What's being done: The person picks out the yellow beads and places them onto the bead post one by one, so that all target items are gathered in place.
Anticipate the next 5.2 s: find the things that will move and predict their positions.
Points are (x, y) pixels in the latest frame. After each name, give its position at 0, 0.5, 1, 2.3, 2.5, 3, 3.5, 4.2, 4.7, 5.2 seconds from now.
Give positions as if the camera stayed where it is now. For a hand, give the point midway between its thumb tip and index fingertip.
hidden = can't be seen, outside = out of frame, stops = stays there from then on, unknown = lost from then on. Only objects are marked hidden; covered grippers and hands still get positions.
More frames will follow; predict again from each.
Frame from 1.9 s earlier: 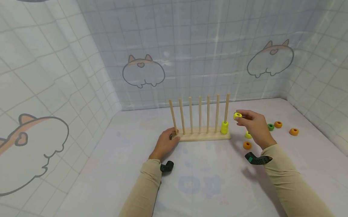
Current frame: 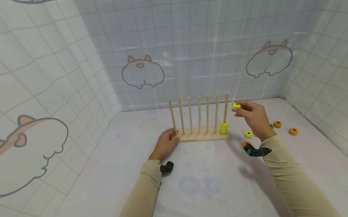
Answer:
yellow bead: (236, 107) (237, 102) (237, 99) (232, 90) (231, 90) (229, 91) (229, 91) (228, 92) (228, 92) (225, 120)
right hand: (230, 105) (231, 101) (232, 97) (227, 88) (226, 88) (224, 89) stops

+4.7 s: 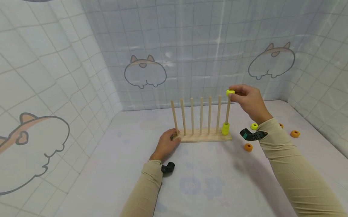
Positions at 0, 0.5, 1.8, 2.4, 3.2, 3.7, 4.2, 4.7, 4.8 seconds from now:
yellow bead: (231, 93) (226, 122) stops
right hand: (225, 91) (226, 91) (243, 113) (246, 119) (250, 126) (250, 131) (249, 132) (246, 135) (246, 136)

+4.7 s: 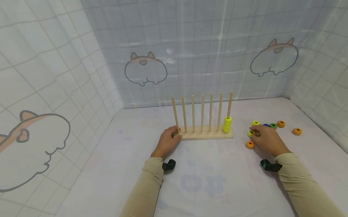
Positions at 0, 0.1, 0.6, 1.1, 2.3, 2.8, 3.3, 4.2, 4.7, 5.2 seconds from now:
yellow bead: (250, 134) (250, 134) (249, 134) (250, 131) (253, 127) (252, 127) (251, 126) (248, 124) (246, 122) (244, 120)
right hand: (248, 133) (248, 134) (247, 134) (248, 131) (249, 127) (248, 127) (246, 126) (243, 123) (242, 120) (239, 117)

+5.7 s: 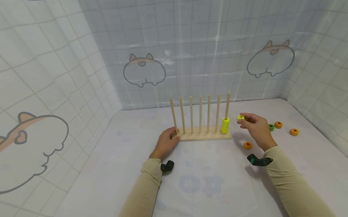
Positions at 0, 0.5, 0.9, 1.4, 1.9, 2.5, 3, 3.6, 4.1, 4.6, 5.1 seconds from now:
yellow bead: (240, 119) (239, 116) (238, 114) (239, 112) (239, 110) (238, 106) (238, 102) (236, 95) (235, 92) (234, 91) (234, 90)
right hand: (236, 117) (235, 114) (234, 112) (234, 110) (235, 107) (233, 104) (233, 100) (232, 93) (231, 90) (230, 89) (230, 87)

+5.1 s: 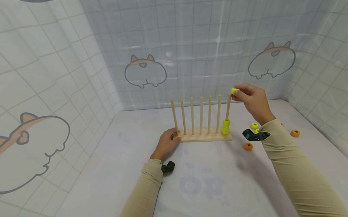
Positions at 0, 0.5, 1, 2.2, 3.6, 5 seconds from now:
yellow bead: (234, 91) (233, 91) (232, 91) (230, 93) (227, 118) (227, 118)
right hand: (231, 89) (230, 88) (227, 89) (226, 91) (251, 112) (267, 125)

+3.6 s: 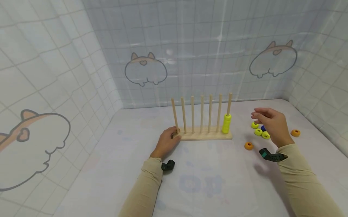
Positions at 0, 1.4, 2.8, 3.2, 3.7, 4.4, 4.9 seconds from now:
right hand: (251, 111) (267, 125) (265, 132) (264, 132) (262, 134) (261, 135) (264, 132)

